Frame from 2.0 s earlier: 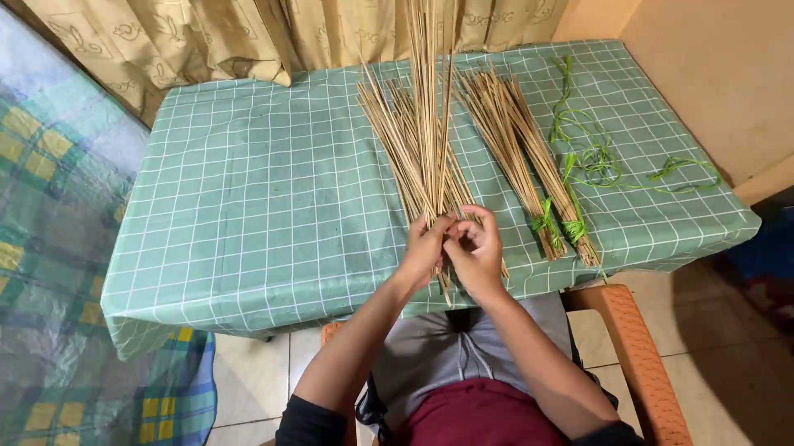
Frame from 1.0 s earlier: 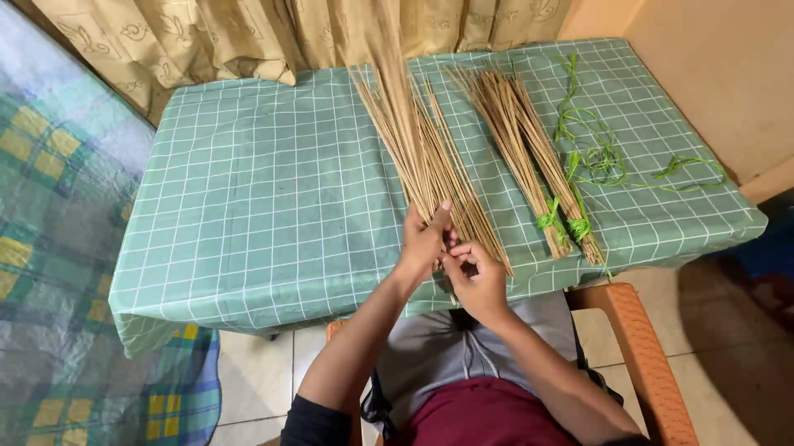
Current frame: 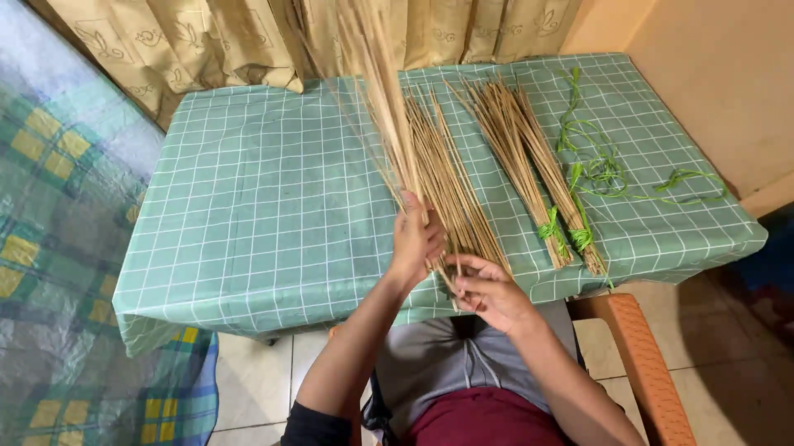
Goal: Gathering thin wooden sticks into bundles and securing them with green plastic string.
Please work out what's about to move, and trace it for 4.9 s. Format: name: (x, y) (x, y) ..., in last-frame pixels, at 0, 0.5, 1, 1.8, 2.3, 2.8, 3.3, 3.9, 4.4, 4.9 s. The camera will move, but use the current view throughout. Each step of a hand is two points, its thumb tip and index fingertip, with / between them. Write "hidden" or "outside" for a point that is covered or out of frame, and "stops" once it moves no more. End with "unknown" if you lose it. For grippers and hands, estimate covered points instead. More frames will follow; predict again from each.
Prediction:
bundle of thin wooden sticks: (396, 130) (413, 132) (384, 146) (413, 142) (402, 138) stops
thin wooden stick: hidden hidden hidden hidden (460, 180) (489, 180) hidden hidden hidden hidden
left hand: (403, 189)/(430, 211) (433, 201)/(425, 210) (442, 208)/(434, 203) (473, 217)/(460, 234) (444, 202)/(439, 224) (443, 204)/(436, 227) (450, 202)/(428, 216) (447, 205)/(423, 211) (442, 205)/(436, 210) (440, 203)/(430, 213)
right hand: (455, 285)/(444, 262) (449, 267)/(447, 240) (449, 272)/(453, 249) (464, 266)/(455, 244) (490, 249)/(499, 245) (520, 218)/(515, 218) (463, 253)/(458, 251) (450, 332)/(459, 335) unknown

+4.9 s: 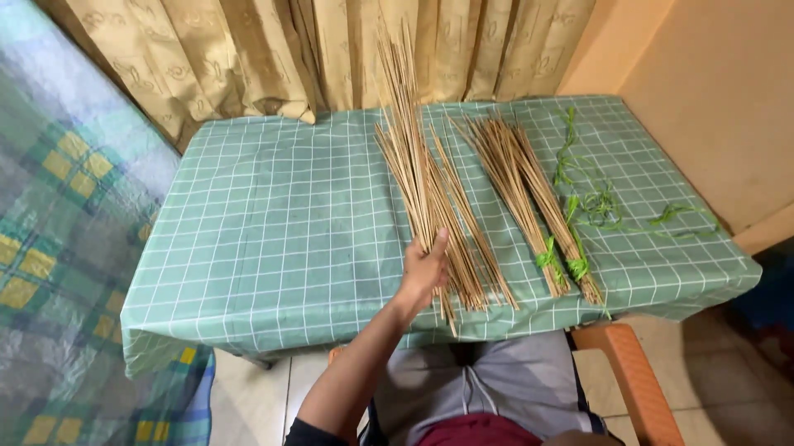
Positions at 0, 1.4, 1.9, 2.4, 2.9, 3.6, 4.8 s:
bundle of thin wooden sticks: (411, 161) (411, 149) (411, 153) (413, 163) (404, 159) (404, 178) (407, 163)
thin wooden stick: hidden (475, 225) (480, 134) (392, 174) hidden hidden hidden
left hand: (445, 226)/(435, 235) (416, 222)/(439, 236) (412, 219)/(436, 239) (445, 220)/(443, 236) (447, 227)/(446, 244) (471, 243)/(461, 265) (448, 225)/(447, 247)
right hand: (551, 437)/(545, 416) (500, 258)/(492, 245) (543, 236)/(536, 222) (447, 280)/(445, 270) (447, 280)/(451, 287) (465, 278)/(460, 281) (512, 254)/(509, 249)

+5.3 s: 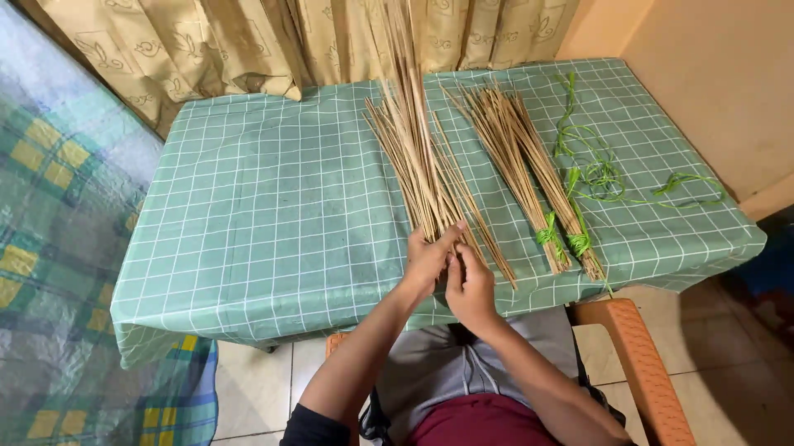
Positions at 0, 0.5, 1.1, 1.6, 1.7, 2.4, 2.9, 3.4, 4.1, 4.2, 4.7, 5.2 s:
bundle of thin wooden sticks: (414, 142) (403, 143) (373, 144) (369, 146) (369, 145) (375, 143) (380, 142) (393, 140) (379, 137) stops
small handful of wooden sticks: hidden hidden hidden hidden hidden (447, 181) (496, 127) (463, 161) (430, 197) (432, 198) (435, 197) (484, 196)
left hand: (464, 224)/(455, 231) (456, 219)/(449, 223) (454, 221)/(437, 239) (457, 229)/(442, 237) (458, 229)/(443, 238) (440, 224)/(429, 225) (445, 222)/(428, 230) (449, 215)/(447, 237) (436, 209)/(432, 225) (437, 210)/(433, 226) (438, 210)/(437, 221) (435, 209)/(430, 224)
right hand: (456, 257)/(450, 253) (453, 259)/(457, 268) (479, 275)/(465, 260) (469, 267)/(460, 271) (466, 262)/(462, 269) (488, 244)/(484, 233) (525, 232)/(522, 210) (495, 237)/(495, 217) (492, 247)/(481, 238) (494, 244)/(485, 236) (489, 243)/(485, 230) (511, 247)/(507, 220)

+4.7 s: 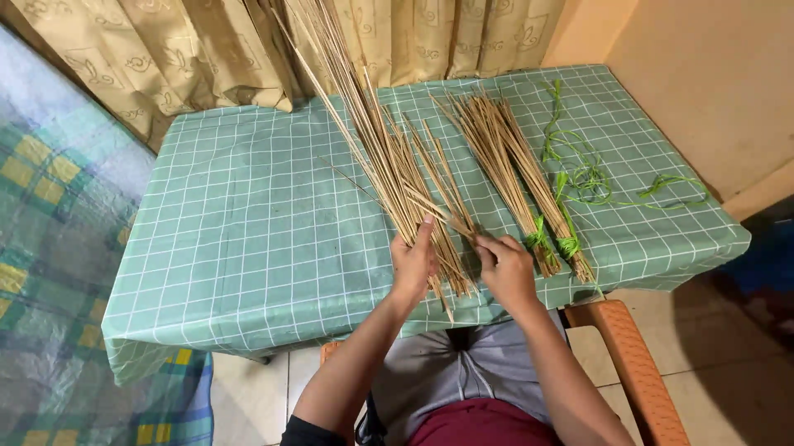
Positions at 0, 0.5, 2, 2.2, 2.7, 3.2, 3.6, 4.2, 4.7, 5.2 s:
bundle of thin wooden sticks: (373, 146) (370, 148) (362, 158) (362, 159) (340, 147) (351, 116) (373, 139) (371, 146) (339, 149) (351, 151)
green plastic string: (553, 123) (553, 123) (553, 123) (553, 123) (553, 123) (564, 118) (540, 166) (510, 187) (501, 194) (481, 205)
small handful of wooden sticks: (428, 204) (476, 202) hidden hidden hidden hidden hidden hidden hidden hidden
left hand: (431, 218)/(430, 229) (427, 217)/(423, 231) (434, 221)/(438, 231) (422, 216)/(432, 241) (421, 213)/(415, 246) (437, 223)/(423, 252) (457, 209)/(447, 232) (461, 231)/(458, 234) (451, 216)/(456, 238) (436, 233)/(450, 231)
right hand: (483, 249)/(478, 236) (504, 253)/(500, 226) (455, 263)/(444, 263) (452, 267)/(441, 265) (592, 194)/(619, 165) (642, 157)/(641, 155) (549, 161)/(545, 155) (457, 224)/(460, 222) (448, 229)/(446, 229) (456, 253)/(456, 260)

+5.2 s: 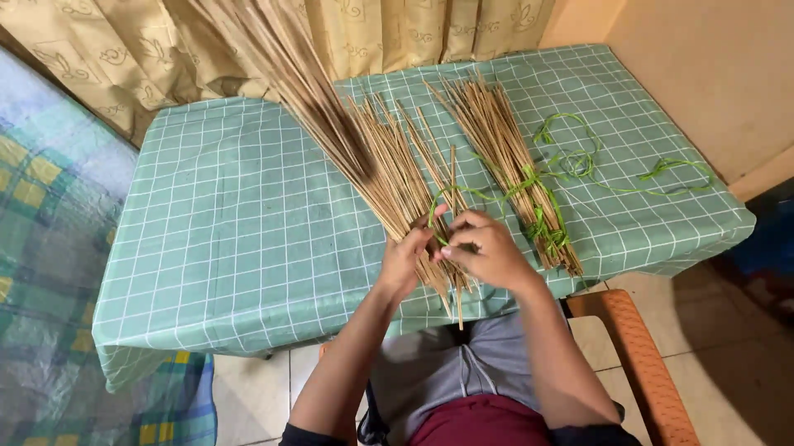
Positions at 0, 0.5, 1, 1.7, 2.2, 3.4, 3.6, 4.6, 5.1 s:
bundle of thin wooden sticks: (339, 142) (318, 144) (340, 150) (356, 153) (374, 150) (355, 145) (327, 145) (299, 241) (292, 246)
green plastic string: (478, 195) (498, 185) (521, 226) (475, 179) (471, 178) (526, 212) (516, 218) (407, 201) (465, 195)
left hand: (432, 226)/(446, 223) (413, 217)/(421, 227) (419, 222)/(407, 224) (425, 226)/(424, 232) (436, 236)/(421, 253) (430, 222)/(429, 224) (421, 218)/(414, 231) (407, 203)/(423, 209) (418, 205)/(422, 202)
right hand: (452, 246)/(453, 253) (538, 190)/(537, 182) (513, 225)/(515, 232) (534, 234)/(508, 198) (481, 224)/(468, 188) (544, 178)/(549, 175) (519, 190)/(523, 185) (433, 237)/(434, 239) (477, 219)/(472, 214)

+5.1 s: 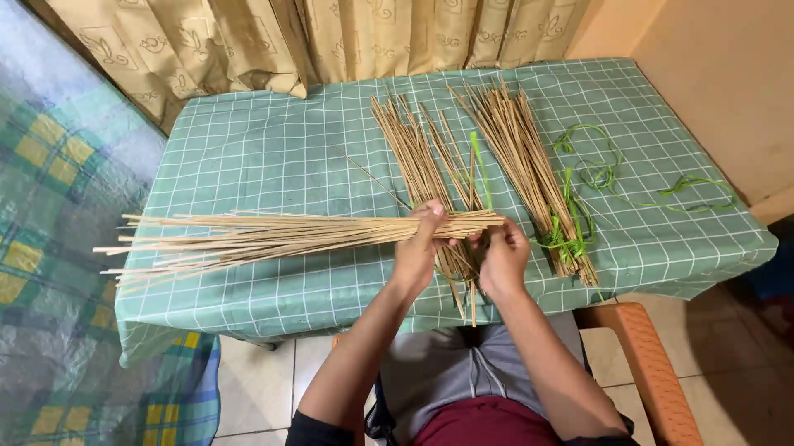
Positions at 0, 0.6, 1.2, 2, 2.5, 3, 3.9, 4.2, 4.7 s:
bundle of thin wooden sticks: (316, 235) (314, 232) (309, 209) (316, 238) (329, 241) (334, 236) (304, 226) (326, 222) (315, 215)
green plastic string: (486, 198) (434, 202) (457, 230) (452, 225) (473, 244) (481, 242) (481, 245) (458, 229) (476, 237)
left hand: (442, 203)/(445, 201) (442, 203)/(448, 212) (453, 222)/(457, 231) (434, 204)/(437, 209) (445, 227)/(447, 231) (463, 230)/(470, 243) (475, 239)/(473, 245) (442, 213)/(441, 219) (464, 217)/(462, 227)
right hand: (498, 222)/(493, 217) (458, 240)/(451, 242) (476, 202)/(473, 200) (487, 261)/(471, 252) (487, 238)/(462, 240) (498, 265)/(486, 266) (511, 204)/(499, 202) (488, 274)/(476, 274) (501, 253)/(476, 246)

